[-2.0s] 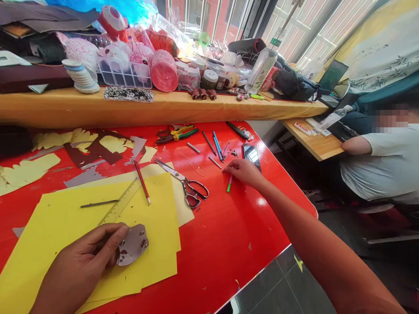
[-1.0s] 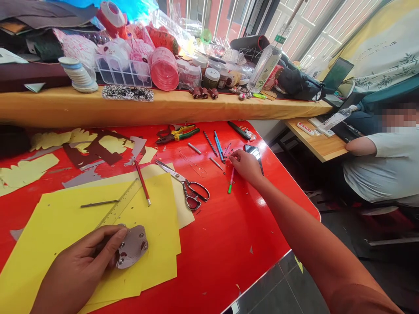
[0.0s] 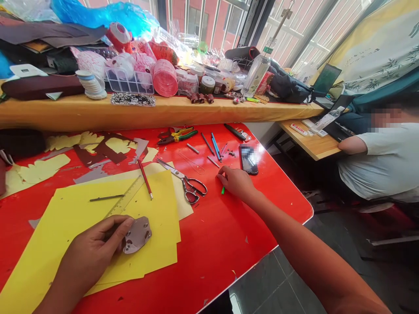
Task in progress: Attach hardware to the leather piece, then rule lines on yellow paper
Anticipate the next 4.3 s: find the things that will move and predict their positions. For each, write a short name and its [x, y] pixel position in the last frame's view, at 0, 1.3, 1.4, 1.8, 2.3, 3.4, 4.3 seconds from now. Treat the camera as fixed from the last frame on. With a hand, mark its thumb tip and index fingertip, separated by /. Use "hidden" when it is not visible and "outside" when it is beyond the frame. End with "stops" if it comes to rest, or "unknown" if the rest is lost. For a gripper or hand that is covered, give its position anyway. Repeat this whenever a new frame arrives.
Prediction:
small metal rivet post: [217, 176] [215, 202] [215, 202] [213, 202] [151, 218] [132, 222] [145, 212]
left hand: [131, 222]/[130, 224] [133, 222]/[131, 225] [133, 223]/[132, 224] [134, 221]/[132, 222] [126, 225]/[132, 226] [124, 230]/[130, 231] [132, 229]/[133, 231]
right hand: [220, 175]/[221, 175] [221, 198]/[218, 200] [221, 199]/[219, 200] [217, 202]/[215, 202] [155, 218]/[155, 217] [133, 224]/[136, 222] [149, 213]/[151, 215]

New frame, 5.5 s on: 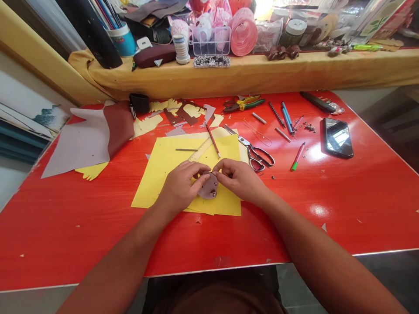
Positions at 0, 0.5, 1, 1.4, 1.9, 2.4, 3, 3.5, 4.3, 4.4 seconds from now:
left hand: [208, 174]/[210, 172] [207, 175]/[207, 175] [209, 176]/[208, 175] [209, 176]/[208, 177] [206, 179]/[207, 179] [205, 181]/[207, 182] [206, 182]/[208, 183] [206, 180]/[206, 184] [210, 175]/[207, 169] [210, 174]/[207, 169]
right hand: [215, 173]/[215, 176] [213, 172]/[212, 176] [210, 177]/[213, 178] [212, 177]/[213, 178] [212, 178]/[213, 180] [212, 180]/[212, 181] [212, 180]/[212, 181] [213, 180]/[212, 180] [283, 180]/[277, 179] [281, 180]/[275, 178]

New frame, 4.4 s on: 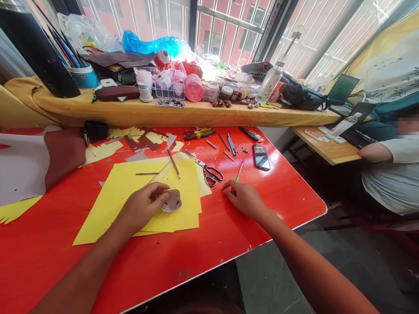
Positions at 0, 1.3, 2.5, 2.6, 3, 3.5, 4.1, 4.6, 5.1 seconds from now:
small leather piece with metal studs: [172, 201] [175, 195] [168, 193] [169, 193] [167, 189] [166, 186] [166, 193] [166, 189] [165, 189]
small metal rivet cap: [223, 190] [207, 213] [169, 194] [169, 194] hidden hidden hidden hidden hidden
left hand: [170, 193]/[168, 190] [172, 204]/[175, 203] [167, 191]/[170, 196] [167, 191]/[170, 195] [166, 189]/[168, 192] [166, 189]/[169, 189] [168, 190]/[170, 189] stops
right hand: [228, 190]/[225, 190] [210, 212]/[212, 213] [171, 195]/[170, 193] [171, 195]/[169, 193] [173, 192]/[172, 191] [175, 192]/[174, 192] stops

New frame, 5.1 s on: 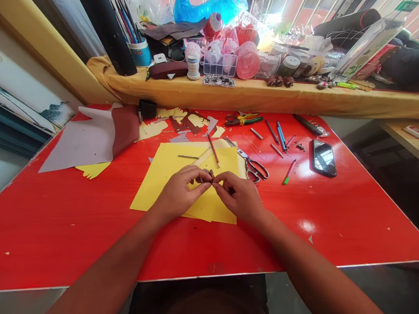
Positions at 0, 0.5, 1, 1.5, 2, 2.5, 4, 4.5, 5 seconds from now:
left hand: [210, 182]/[211, 182] [209, 183]/[211, 186] [208, 186]/[212, 189] [207, 185]/[210, 186] [206, 189]/[207, 191] [209, 185]/[211, 190] stops
right hand: [217, 184]/[215, 185] [215, 185]/[213, 180] [214, 189]/[212, 185] [215, 190]/[213, 187] [215, 193]/[214, 193] [218, 190]/[216, 192] [222, 189]/[220, 196] stops

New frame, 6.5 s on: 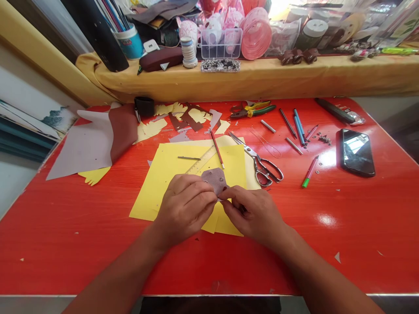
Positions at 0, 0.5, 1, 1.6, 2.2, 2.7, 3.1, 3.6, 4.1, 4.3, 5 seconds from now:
left hand: [212, 196]/[215, 201] [209, 194]/[213, 200] [210, 194]/[213, 199] [211, 192]/[214, 197] [210, 194]/[214, 197] [210, 195]/[212, 198] [210, 195]/[211, 197] [210, 195]/[211, 198] [209, 193]/[209, 197] stops
right hand: [227, 198]/[221, 201] [224, 198]/[219, 198] [225, 197]/[221, 198] [226, 196]/[220, 200] [224, 199]/[220, 199] [221, 200]/[218, 199] [220, 200]/[218, 199] [219, 199]/[217, 199] [219, 196]/[218, 196] [219, 196]/[218, 197] [217, 193]/[216, 192]

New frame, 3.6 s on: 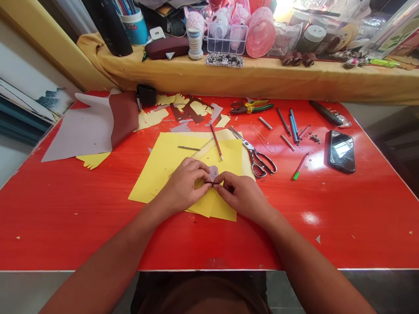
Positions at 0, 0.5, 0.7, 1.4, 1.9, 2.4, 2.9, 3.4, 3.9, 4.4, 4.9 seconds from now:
left hand: [209, 182]/[210, 185] [208, 181]/[208, 184] [209, 181]/[207, 185] [207, 179]/[205, 183] [206, 179]/[206, 181] [200, 161]/[202, 158] [207, 167]/[206, 167] [205, 172]/[209, 175] [207, 178]/[210, 180] stops
right hand: [218, 187]/[216, 186] [217, 184]/[216, 185] [218, 183]/[217, 185] [215, 182]/[214, 181] [216, 182]/[215, 181] [215, 181]/[215, 181] [214, 181]/[215, 181] [215, 181]/[215, 180] [215, 180]/[215, 180] [220, 180]/[216, 178] [216, 179]/[214, 177]

